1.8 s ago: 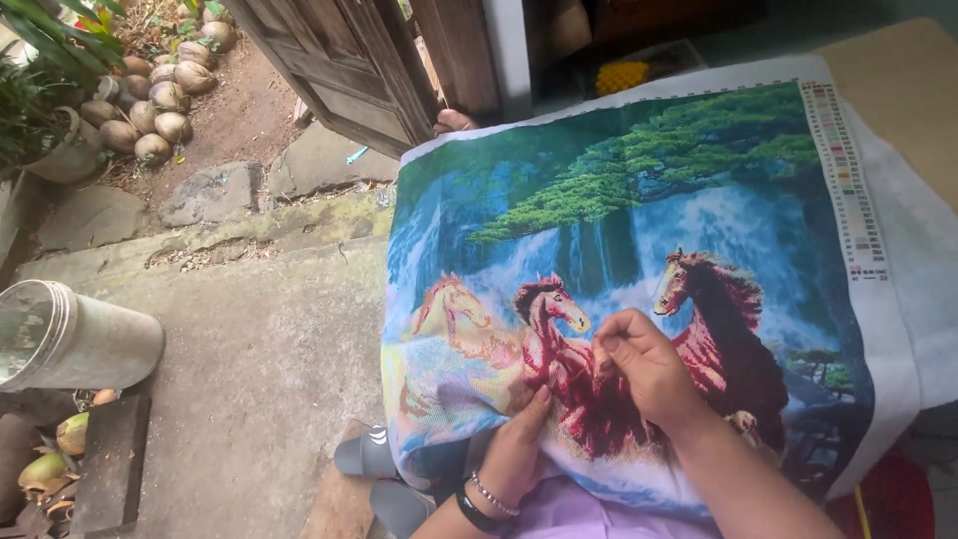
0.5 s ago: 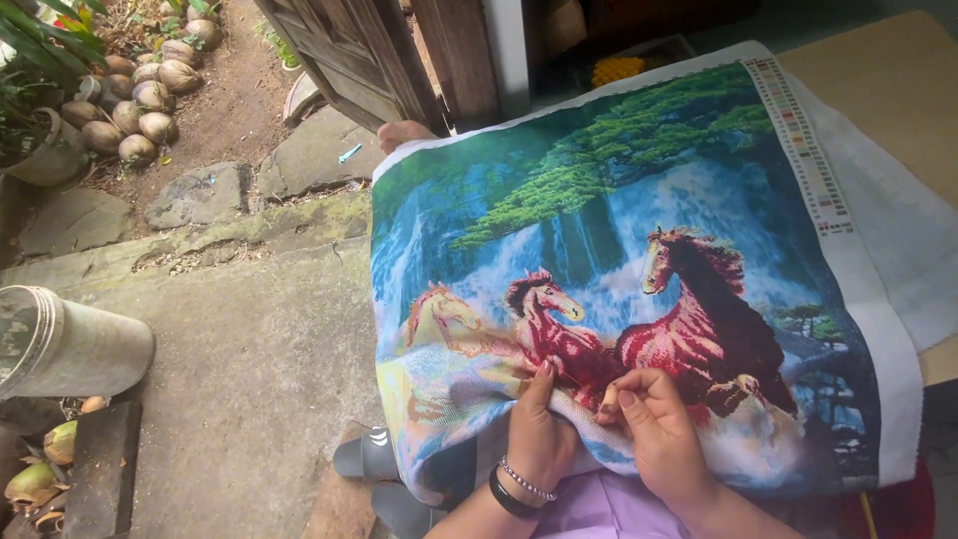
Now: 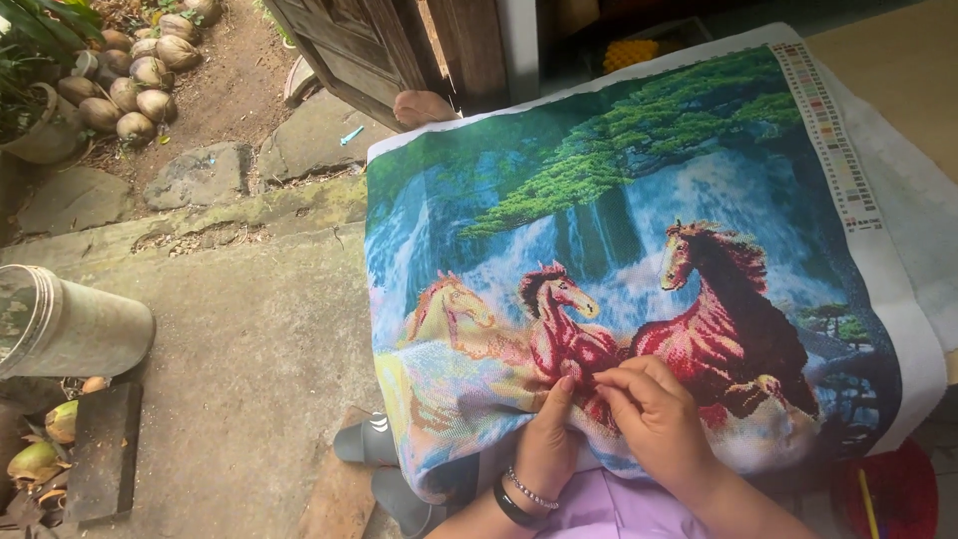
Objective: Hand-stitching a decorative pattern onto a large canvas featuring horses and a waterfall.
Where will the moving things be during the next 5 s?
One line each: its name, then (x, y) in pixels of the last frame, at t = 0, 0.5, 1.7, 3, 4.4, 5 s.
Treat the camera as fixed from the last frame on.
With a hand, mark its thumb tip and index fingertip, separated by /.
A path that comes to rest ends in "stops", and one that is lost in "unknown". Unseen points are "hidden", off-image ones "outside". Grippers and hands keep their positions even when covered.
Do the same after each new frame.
left hand: (568, 378)/(580, 367) (570, 386)/(579, 375) (574, 387)/(583, 372) (570, 400)/(577, 386) (562, 382)/(571, 367) (564, 384)/(575, 369)
right hand: (606, 391)/(597, 380) (597, 396)/(589, 391) (591, 385)/(593, 393) (562, 403)/(560, 386) (590, 390)/(583, 390) (590, 390)/(583, 391)

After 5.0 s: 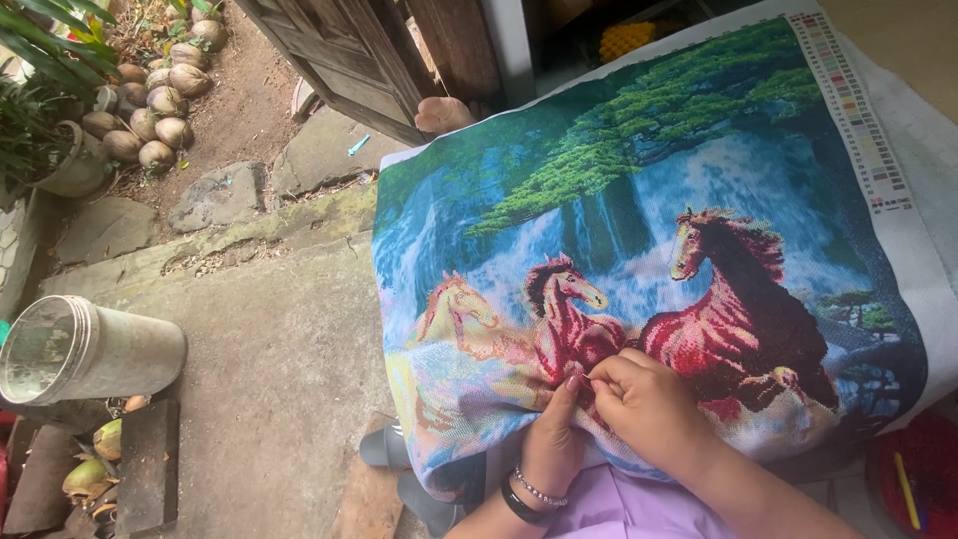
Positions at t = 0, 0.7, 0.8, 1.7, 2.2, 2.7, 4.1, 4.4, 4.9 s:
sewing needle with red thread: (585, 377) (583, 378) (583, 377) (582, 378) (591, 367) (600, 355) (592, 356) (584, 356) (566, 368)
left hand: (575, 380)/(585, 364) (574, 378)/(582, 365) (573, 378)/(582, 366) (578, 381)/(587, 364) (578, 394)/(586, 389) (571, 380)/(583, 360) (574, 414)/(572, 396) outside/(580, 503) (572, 401)/(562, 385)
right hand: (600, 385)/(594, 386) (596, 379)/(595, 387) (596, 377)/(593, 385) (592, 377)/(595, 378) (579, 388)/(570, 383) (612, 349)/(608, 354) (597, 357)/(600, 350) (591, 363)/(585, 347) (572, 369)/(574, 362)

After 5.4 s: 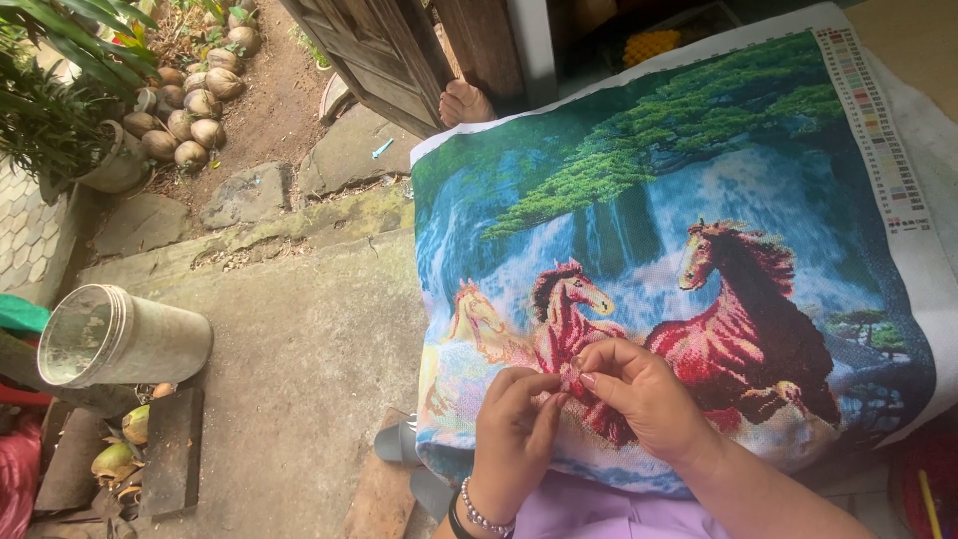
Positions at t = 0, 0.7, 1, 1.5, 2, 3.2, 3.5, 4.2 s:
sewing needle with red thread: (576, 376) (581, 395) (582, 396) (583, 395) (570, 374) (592, 369) (596, 373) (587, 378)
left hand: (560, 394)/(559, 382) (556, 399)/(580, 391) (565, 395)/(578, 393) (551, 391)/(573, 388) (544, 403)/(567, 392) (579, 386)/(585, 370) (572, 378)/(580, 368) (574, 377)/(584, 362)
right hand: (584, 379)/(587, 373) (585, 393)/(586, 395) (588, 394)/(585, 398) (593, 394)/(586, 397) (592, 362)/(594, 364) (606, 370)/(604, 370) (606, 374)/(600, 370) (605, 384)/(590, 376)

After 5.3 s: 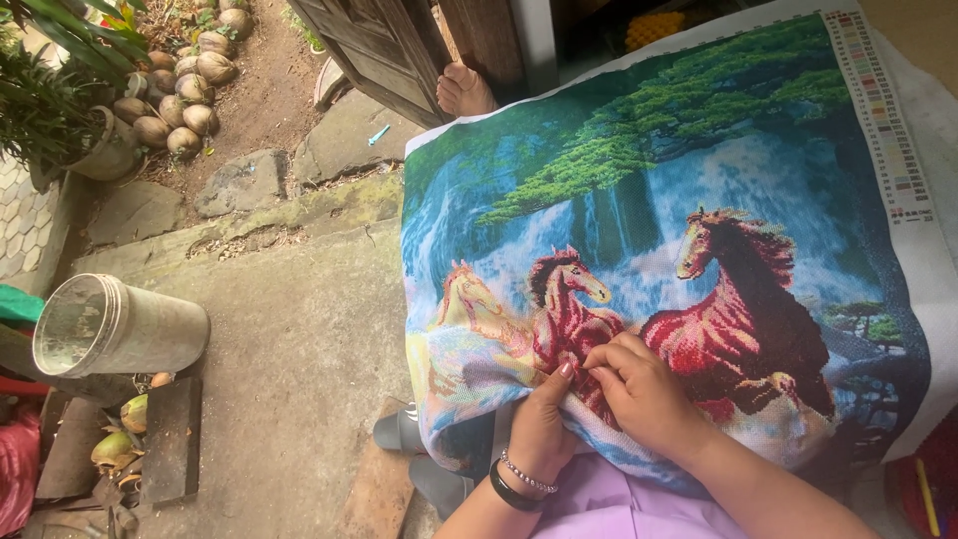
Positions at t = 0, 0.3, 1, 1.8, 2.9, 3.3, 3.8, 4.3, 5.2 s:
left hand: (572, 367)/(581, 353) (573, 366)/(580, 348) (572, 365)/(583, 356) (574, 369)/(585, 356) (578, 377)/(596, 367) (576, 376)/(586, 356) (576, 374)/(587, 356) (575, 376)/(588, 366) (599, 476)/(606, 451)

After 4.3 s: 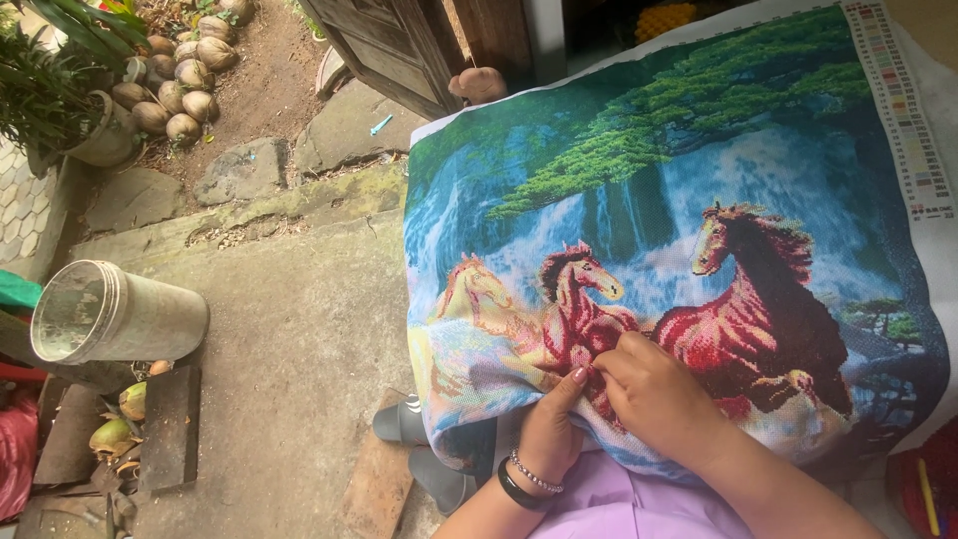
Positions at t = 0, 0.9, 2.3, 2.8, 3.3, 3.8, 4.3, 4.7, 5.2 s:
horse and waterfall cross-stitch canvas: (677, 243) (671, 250) (683, 255) (686, 239) (685, 223) (680, 227) (676, 225) (687, 229) (683, 235)
left hand: (583, 372)/(595, 363) (605, 473)/(611, 448) (593, 423)/(595, 411) (643, 459)/(674, 441) (633, 336)/(615, 268) (583, 285)/(569, 270) (590, 323)/(583, 284) (554, 363)/(573, 335) (597, 338)/(595, 341)

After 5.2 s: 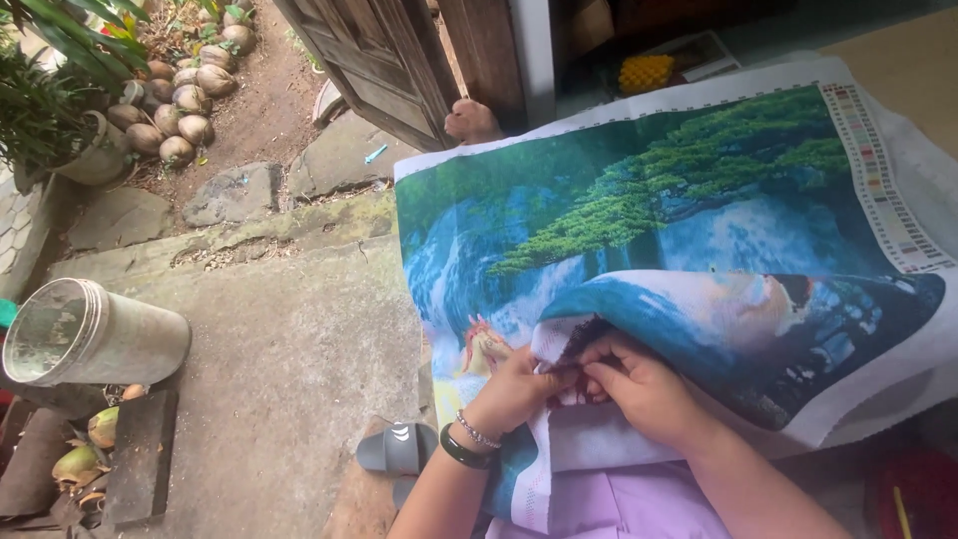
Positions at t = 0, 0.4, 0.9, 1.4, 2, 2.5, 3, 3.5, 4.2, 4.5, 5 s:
left hand: (578, 375)/(576, 379) (573, 368)/(578, 352) (575, 373)/(580, 355) (574, 372)/(578, 357) (572, 371)/(575, 351) (568, 369)/(575, 346) (568, 370)/(567, 373) (570, 372)/(571, 366) (574, 375)/(575, 371) (573, 377)/(573, 379) (568, 369)/(573, 359)
right hand: (591, 369)/(584, 367) (592, 409)/(592, 400) (600, 416)/(593, 414) (593, 407)/(591, 406) (591, 405)/(591, 409) (589, 401)/(590, 404) (584, 396)/(585, 400) (584, 395)/(589, 405) (585, 393)/(586, 403) (585, 390)/(589, 403) (581, 389)/(585, 394)

